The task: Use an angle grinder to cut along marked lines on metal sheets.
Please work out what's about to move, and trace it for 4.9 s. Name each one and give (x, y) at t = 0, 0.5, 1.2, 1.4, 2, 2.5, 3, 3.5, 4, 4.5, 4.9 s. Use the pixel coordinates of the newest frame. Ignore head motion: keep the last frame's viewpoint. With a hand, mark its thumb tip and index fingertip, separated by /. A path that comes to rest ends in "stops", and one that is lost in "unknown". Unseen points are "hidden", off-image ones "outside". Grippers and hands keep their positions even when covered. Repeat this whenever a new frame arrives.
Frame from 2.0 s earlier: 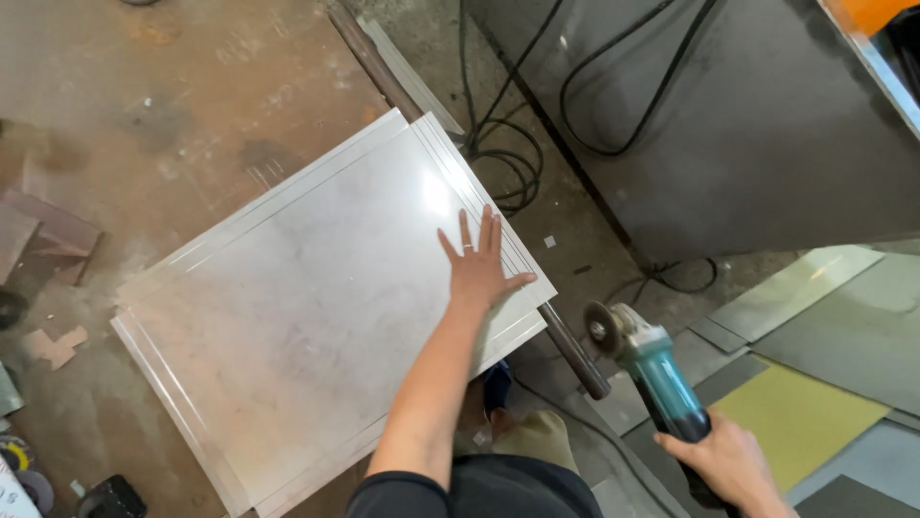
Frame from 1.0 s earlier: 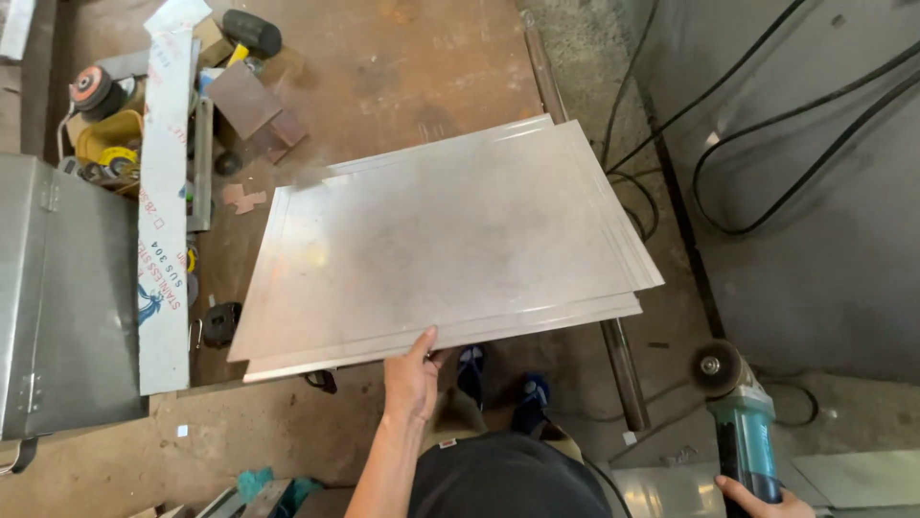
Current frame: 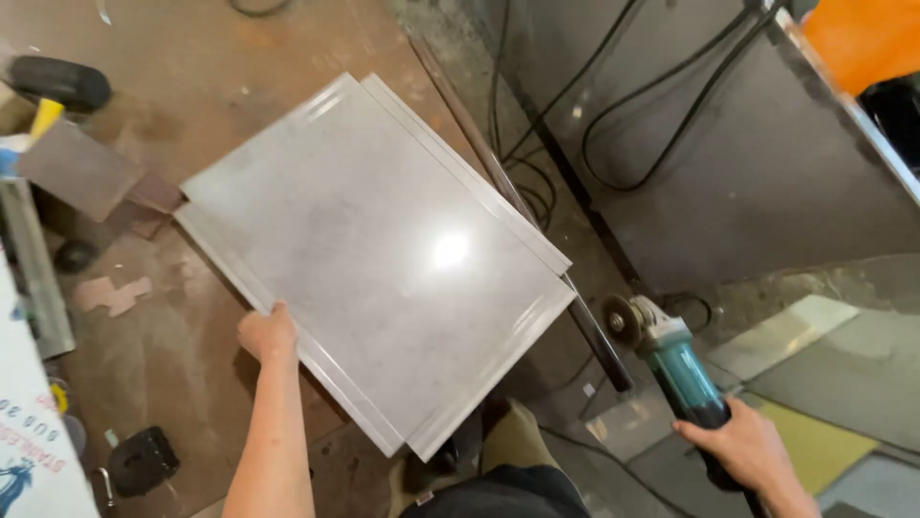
large notched steel sheet: (377, 259) (359, 250) (359, 250) (375, 250) (391, 208) (387, 205) (378, 197) (373, 202) (363, 226) (357, 237) (356, 236)
teal angle grinder: (680, 377) (654, 308) (656, 318) (670, 330) (675, 361) (573, 368) (583, 355) (627, 375) (627, 378) (617, 328) (628, 338)
left hand: (286, 296)/(272, 304) (484, 267)/(444, 223) (504, 282)/(476, 239) (413, 333)/(374, 306) (436, 355)/(445, 371) (422, 359)/(402, 344) (434, 346)/(422, 354) (406, 329)/(422, 342) (377, 342)/(379, 357) (308, 351)/(305, 355) (347, 375)/(352, 390)
right hand: (679, 421)/(707, 416) (672, 363)/(707, 341) (671, 368)/(705, 349) (677, 382)/(709, 361) (695, 437)/(695, 410) (604, 424)/(633, 387) (600, 406)/(619, 394) (638, 412)/(628, 420) (634, 402)/(621, 415) (627, 350)/(617, 371) (632, 366)/(629, 385)

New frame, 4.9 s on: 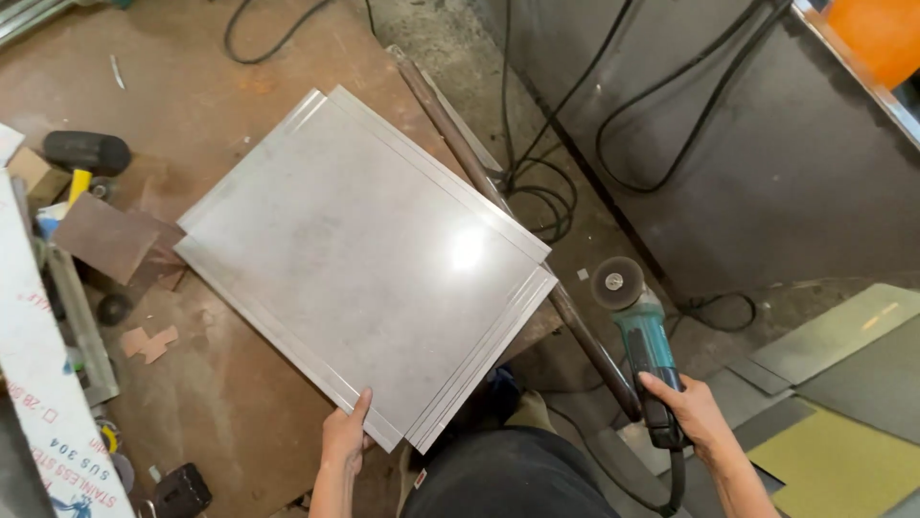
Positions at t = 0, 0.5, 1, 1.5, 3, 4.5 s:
teal angle grinder: (644, 348) (539, 346) (255, 395) (259, 387) hidden (229, 397)
metal try square: (82, 328) (82, 328) (82, 328) (74, 260) (6, 420) (548, 352)
left hand: (367, 389)/(373, 404) (335, 410)/(329, 429) (140, 352)/(130, 351) (142, 292)/(112, 261) (131, 458)/(150, 449) (463, 416)/(470, 364)
right hand: (649, 378)/(649, 398) (571, 380)/(572, 379) (305, 420)/(329, 414) (287, 420)/(336, 401) (140, 309)/(154, 300) (557, 408)/(544, 401)

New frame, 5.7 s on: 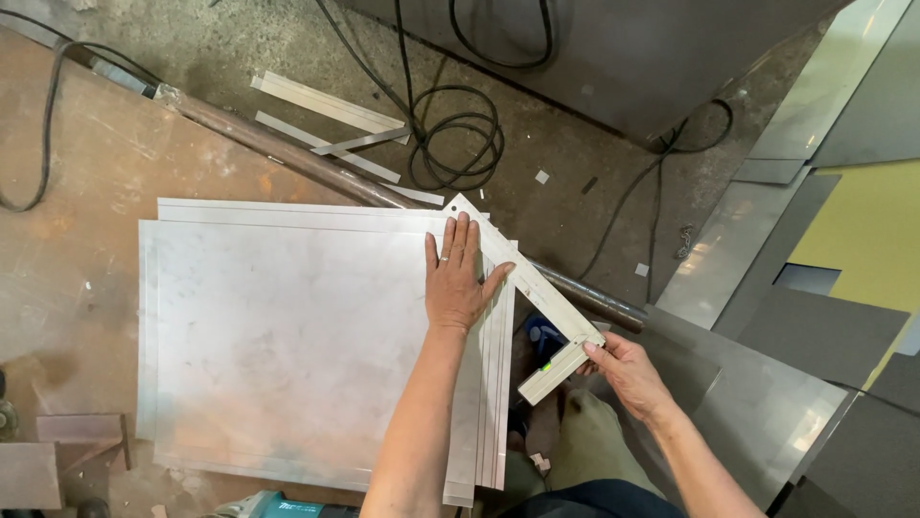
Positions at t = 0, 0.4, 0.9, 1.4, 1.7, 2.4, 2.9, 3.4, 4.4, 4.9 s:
metal try square: (549, 302) (551, 301) (552, 300) (553, 301) (553, 302) (551, 298) (551, 300) (549, 294) (549, 298) (538, 285)
small metal scribing piece: hidden hidden hidden hidden hidden (663, 324) (509, 206) (494, 204) (518, 238) (572, 351)
left hand: (511, 266)/(471, 221) (514, 267)/(472, 221) (513, 267)/(472, 222) (512, 267)/(470, 224) (512, 267)/(470, 223) (512, 269)/(472, 224) (512, 267)/(471, 221) (514, 266)/(472, 219) (512, 264)/(471, 217) (485, 293)/(438, 252)
right hand: (588, 346)/(575, 343) (589, 345)/(577, 341) (593, 343)/(580, 341) (592, 344)/(581, 342) (590, 345)/(579, 344) (641, 343)/(650, 333) (516, 223)/(520, 232) (504, 217)/(513, 218) (526, 248)/(537, 248) (567, 364)/(560, 367)

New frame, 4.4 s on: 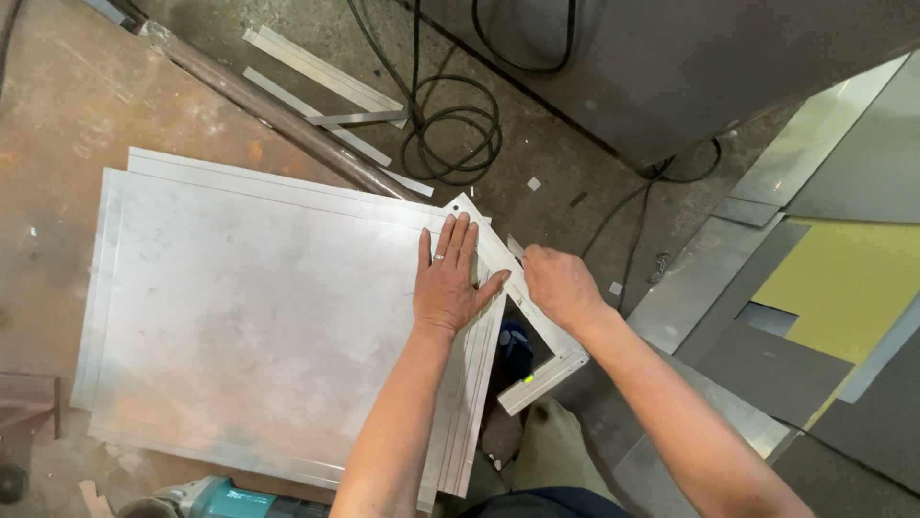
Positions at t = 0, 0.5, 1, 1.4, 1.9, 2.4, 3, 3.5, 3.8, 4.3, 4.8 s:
large notched steel sheet: (287, 324) (287, 324) (287, 324) (287, 324) (287, 324) (363, 308) (371, 303) (319, 293) (328, 283) (312, 306) (289, 296)
teal angle grinder: (233, 502) (233, 502) (230, 495) outside outside stops
metal try square: (539, 314) (527, 298) (540, 259) (607, 325) (599, 335) (673, 297) (595, 352) (574, 401) (585, 394) (571, 347) (462, 447)
small metal scribing piece: (516, 250) (553, 368) (591, 310) (656, 391) (654, 377) (731, 360) (662, 378) (649, 382) (636, 351) (646, 319) (527, 424)
left hand: (506, 276)/(470, 223) (477, 303)/(435, 255) (280, 469)/(248, 508) (247, 492)/outside (366, 471)/(368, 482) (487, 400)/(509, 389) (525, 376)/(527, 394) (458, 409)/(469, 398) (450, 488)/(484, 427) (431, 447)/(434, 441) (354, 508)/(376, 500)
right hand: (524, 261)/(534, 263) (548, 380)/(539, 382) (588, 316)/(590, 315) (665, 395)/(657, 388) (665, 381)/(655, 375) (735, 362)/(723, 356) (674, 384)/(655, 367) (656, 385)/(649, 385) (644, 358)/(651, 359) (654, 328)/(634, 322) (527, 427)/(524, 423)

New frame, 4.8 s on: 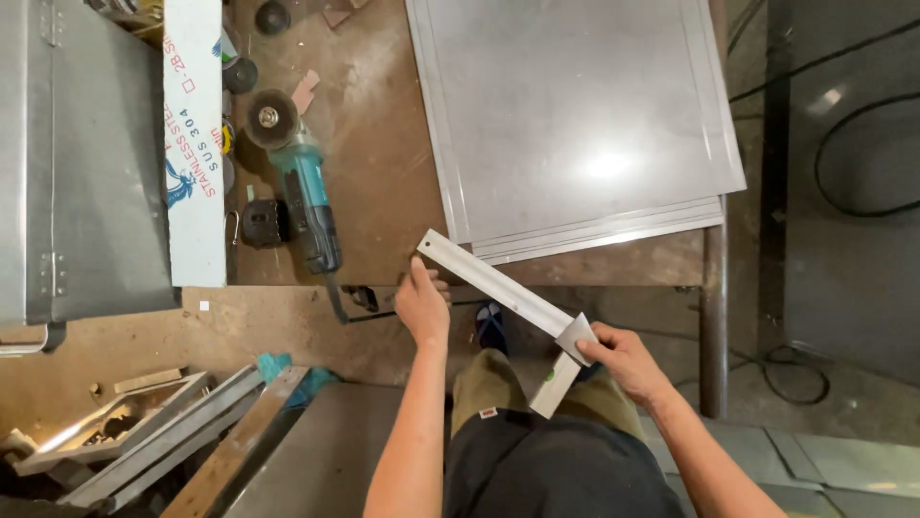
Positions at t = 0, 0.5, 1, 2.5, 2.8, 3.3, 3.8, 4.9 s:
metal try square: (525, 302) (505, 293) (501, 290) (498, 291) (597, 268) (680, 286) stops
small metal scribing piece: (578, 340) (544, 335) (541, 333) (538, 329) (603, 331) (629, 339) (634, 340) (626, 339)
left hand: (421, 253)/(429, 269) (488, 276)/(436, 224) (489, 277)/(433, 220) (485, 279)/(435, 225) (600, 258)/(586, 178) (704, 268)/(751, 202) stops
right hand: (580, 339)/(572, 339) (547, 338)/(543, 344) (544, 336)/(542, 346) (543, 337)/(542, 340) (599, 342)/(587, 342) (630, 345)/(619, 339) (636, 343)/(621, 337) (628, 343)/(612, 338)

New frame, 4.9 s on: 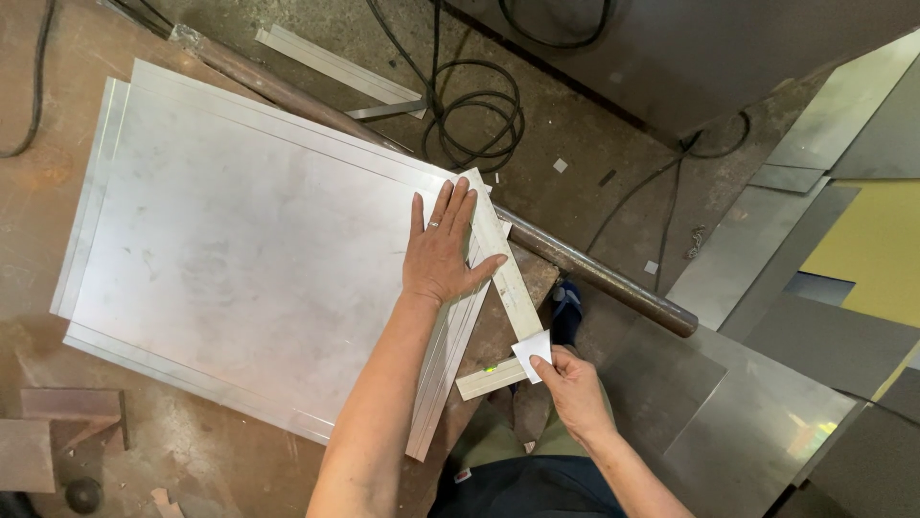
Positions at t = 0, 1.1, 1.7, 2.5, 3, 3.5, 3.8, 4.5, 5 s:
metal try square: (512, 286) (511, 288) (512, 290) (515, 298) (512, 295) (512, 294) (515, 299) (503, 306) (415, 490)
small metal scribing piece: (533, 354) (533, 355) (535, 355) (538, 225) (496, 184) (513, 220) (509, 220) (522, 364) (475, 504)
left hand: (506, 260)/(472, 190) (507, 261)/(473, 191) (506, 262)/(472, 193) (505, 261)/(472, 193) (504, 260)/(473, 194) (503, 263)/(474, 196) (504, 262)/(475, 198) (492, 280)/(460, 218) (341, 491)/(304, 511)
right hand: (535, 359)/(525, 363) (535, 361)/(525, 359) (535, 360)/(526, 357) (539, 240)/(538, 248) (498, 194)/(509, 200) (519, 235)/(531, 241) (514, 235)/(526, 240) (531, 377)/(534, 381) (484, 507)/(482, 493)

